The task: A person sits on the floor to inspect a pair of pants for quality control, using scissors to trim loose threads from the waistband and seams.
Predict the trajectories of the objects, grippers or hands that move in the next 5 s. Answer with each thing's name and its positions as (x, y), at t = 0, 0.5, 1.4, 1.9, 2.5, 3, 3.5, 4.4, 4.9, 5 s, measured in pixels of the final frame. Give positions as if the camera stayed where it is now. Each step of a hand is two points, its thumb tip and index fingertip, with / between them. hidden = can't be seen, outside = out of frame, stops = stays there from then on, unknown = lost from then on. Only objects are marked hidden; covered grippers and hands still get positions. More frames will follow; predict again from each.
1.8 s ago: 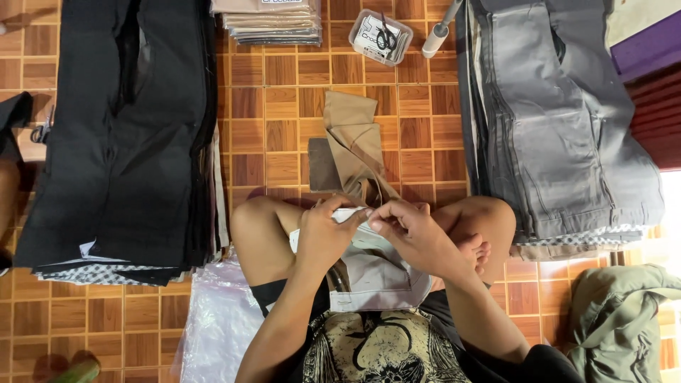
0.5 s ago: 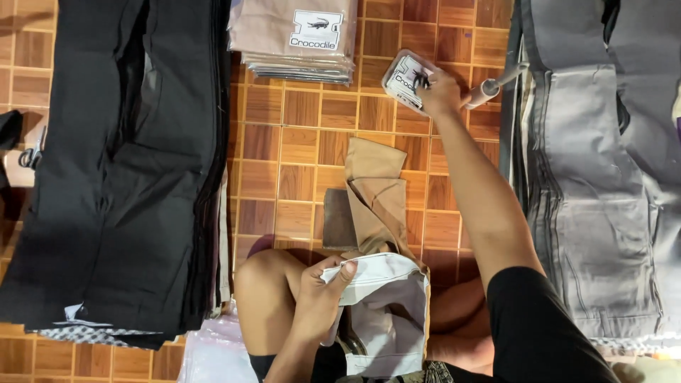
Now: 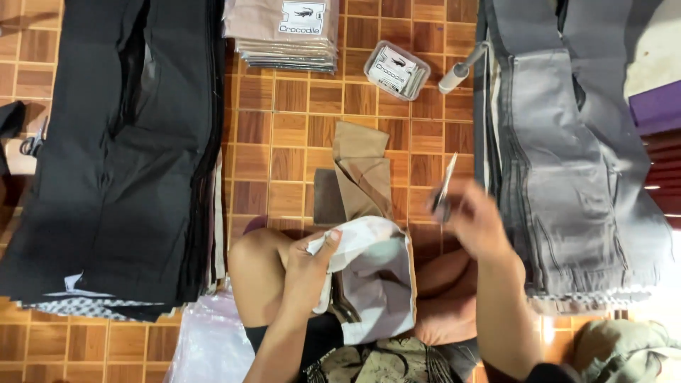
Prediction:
tan pants with white lining: (365, 232) (369, 247) (376, 249) (369, 250) (361, 249) (361, 245) (359, 245) (368, 216) (364, 208) (364, 209)
small black-handled scissors: (444, 194) (411, 289) (406, 294) (420, 276) (372, 276) (368, 267) (365, 267) (397, 195) (396, 208) (396, 209)
left hand: (340, 233)/(341, 239) (349, 253)/(353, 251) (359, 255)/(361, 251) (336, 245)/(337, 244) (321, 236)/(338, 244) (322, 235)/(343, 242) (314, 232)/(334, 237) (299, 224)/(309, 236) (300, 197)/(296, 191) (347, 186)/(338, 182)
right hand: (426, 215)/(431, 193) (404, 302)/(415, 266) (401, 291)/(406, 271) (417, 279)/(420, 261) (376, 271)/(369, 256) (373, 266)/(368, 253) (370, 264)/(363, 252) (397, 202)/(396, 183) (394, 216)/(395, 199) (393, 217)/(393, 201)

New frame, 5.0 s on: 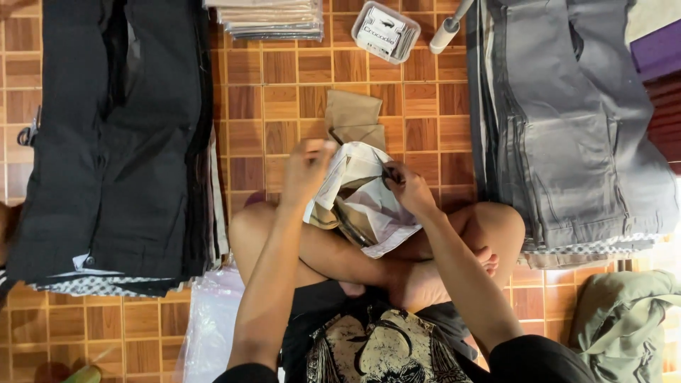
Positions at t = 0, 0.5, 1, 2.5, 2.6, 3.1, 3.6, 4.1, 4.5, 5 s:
tan pants with white lining: (358, 176) (364, 187) (361, 204) (356, 216) (356, 217) (357, 215) (359, 214) (361, 213) (361, 214) (365, 219)
small black-handled scissors: (387, 170) (389, 179) (397, 217) (389, 220) (389, 220) (386, 219) (416, 178) (421, 179) (385, 183) (389, 181)
left hand: (336, 148)/(327, 146) (352, 159)/(349, 161) (348, 186)/(339, 194) (354, 210)/(342, 228) (354, 210)/(344, 227) (351, 209)/(344, 229) (347, 212)/(345, 225) (341, 216)/(337, 228) (341, 216)/(337, 228) (355, 221)/(357, 206)
right hand: (386, 182)/(386, 165) (390, 187)/(386, 169) (403, 230)/(393, 207) (398, 229)/(384, 212) (398, 229)/(383, 213) (396, 230)/(383, 213) (419, 190)/(410, 170) (431, 180)/(431, 164) (385, 210)/(386, 203) (383, 201)/(384, 209)

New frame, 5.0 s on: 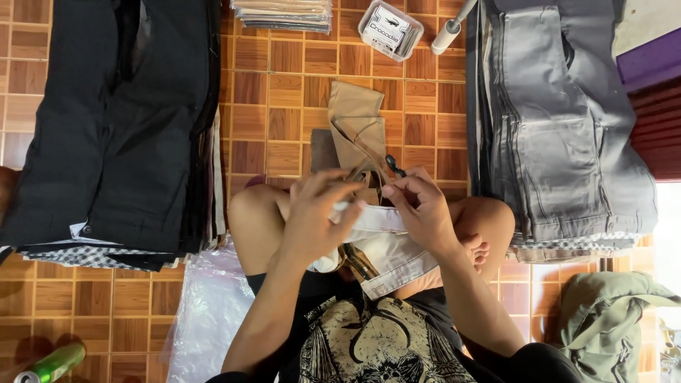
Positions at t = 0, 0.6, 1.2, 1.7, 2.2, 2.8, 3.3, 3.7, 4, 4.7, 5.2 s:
tan pants with white lining: (369, 202) (366, 204) (368, 206) (369, 203) (370, 204) (369, 204) (368, 204) (367, 204) (362, 206) (371, 200) (372, 186)
small black-handled scissors: (394, 167) (451, 164) (409, 220) (404, 217) (403, 216) (399, 214) (399, 215) (414, 170) (373, 182) (444, 181) (424, 176)
left hand: (361, 201)/(363, 187) (359, 201)/(359, 202) (360, 211)/(361, 210) (369, 215)/(372, 215) (361, 212)/(366, 218) (362, 217)/(365, 217) (359, 217)/(364, 218) (354, 213)/(360, 218) (347, 193)/(358, 180) (352, 238)/(360, 198) (376, 229)/(370, 183)
right hand: (387, 186)/(387, 195) (469, 183)/(480, 146) (416, 235)/(398, 205) (412, 230)/(398, 203) (410, 229)/(393, 205) (407, 228)/(388, 207) (407, 223)/(389, 208) (424, 192)/(417, 152) (375, 220)/(374, 209) (438, 169)/(436, 186) (386, 207)/(395, 193)

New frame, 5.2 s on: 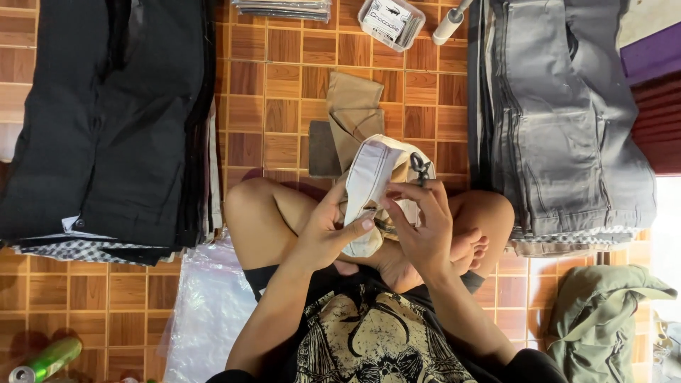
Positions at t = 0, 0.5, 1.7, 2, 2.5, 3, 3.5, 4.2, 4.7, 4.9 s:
tan pants with white lining: (368, 179) (364, 180) (359, 202) (357, 199) (360, 192) (361, 187) (357, 184) (355, 188) (355, 181) (353, 179)
small black-handled scissors: (420, 169) (414, 165) (375, 174) (384, 161) (394, 149) (407, 167) (390, 177) (376, 225) (416, 188) (391, 191)
left hand: (372, 223)/(366, 176) (371, 217)/(355, 176) (362, 225)/(360, 196) (363, 217)/(362, 196) (367, 206)/(371, 199) (357, 189)/(355, 182) (343, 177)/(339, 173) (339, 180)/(334, 179) (330, 174)/(327, 171) (330, 174)/(330, 174)
right hand: (382, 201)/(392, 187) (386, 195)/(392, 194) (377, 220)/(377, 220) (375, 209)/(374, 203) (374, 194)/(375, 190) (444, 172)/(454, 126) (391, 193)/(402, 175) (381, 231)/(369, 217) (415, 206)/(414, 180) (395, 200)/(384, 175)

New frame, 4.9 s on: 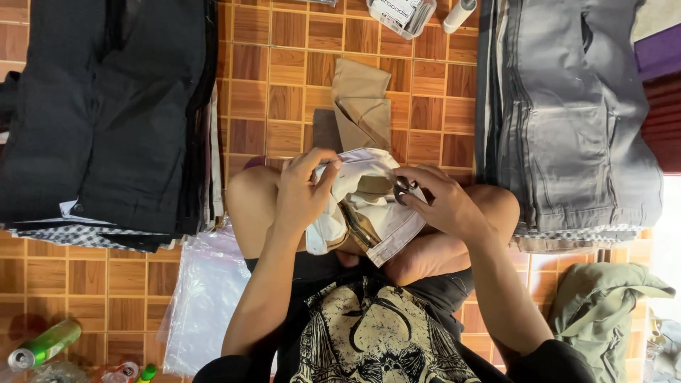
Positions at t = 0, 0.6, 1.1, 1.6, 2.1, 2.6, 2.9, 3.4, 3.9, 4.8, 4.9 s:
tan pants with white lining: (362, 173) (361, 175) (357, 174) (356, 175) (356, 175) (360, 172) (355, 178) (357, 172) (375, 188) stops
small black-handled scissors: (400, 186) (379, 173) (375, 163) (376, 164) (372, 161) (386, 126) (356, 149) (388, 164) (417, 173) (409, 177) (414, 172)
left hand: (338, 167)/(338, 167) (333, 163)/(337, 165) (333, 161)/(337, 165) (333, 159)/(336, 165) (332, 159)/(337, 162) (309, 157)/(318, 167) (300, 152)/(309, 176) (354, 192)/(343, 199) (347, 216)/(345, 207) (382, 231)/(359, 230) (382, 224)/(359, 225)
right hand: (403, 196)/(393, 169) (394, 187)/(382, 161) (387, 173)/(370, 155) (388, 172)/(370, 156) (385, 166)/(369, 158) (388, 146)/(374, 140) (357, 177)/(364, 174) (379, 195)/(378, 187) (387, 217)/(398, 204) (395, 199)/(399, 195) (397, 197)/(399, 195)

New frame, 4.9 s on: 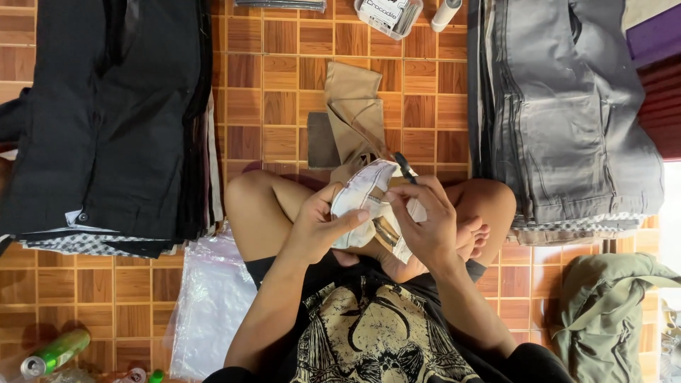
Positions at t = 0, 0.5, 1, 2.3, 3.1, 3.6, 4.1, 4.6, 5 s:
tan pants with white lining: (365, 181) (367, 178) (362, 174) (359, 167) stops
small black-handled scissors: (403, 167) (395, 172) (395, 159) (569, 265) (387, 165) (402, 169) (390, 169) (391, 170) (376, 167)
left hand: (372, 219)/(350, 221) (359, 213)/(360, 174) (330, 200)/(337, 166) (341, 169)/(317, 160) (334, 178)/(329, 157) (347, 201)/(326, 149) (354, 208)/(333, 155) (351, 204)/(334, 153) (339, 195)/(338, 175)
right hand: (388, 193)/(390, 190) (383, 192)/(379, 190) (403, 179)/(396, 182) (602, 251)/(588, 235) (352, 196)/(355, 184) (375, 205)/(378, 202) (365, 199)/(365, 195) (354, 204)/(365, 183) (352, 198)/(354, 197)

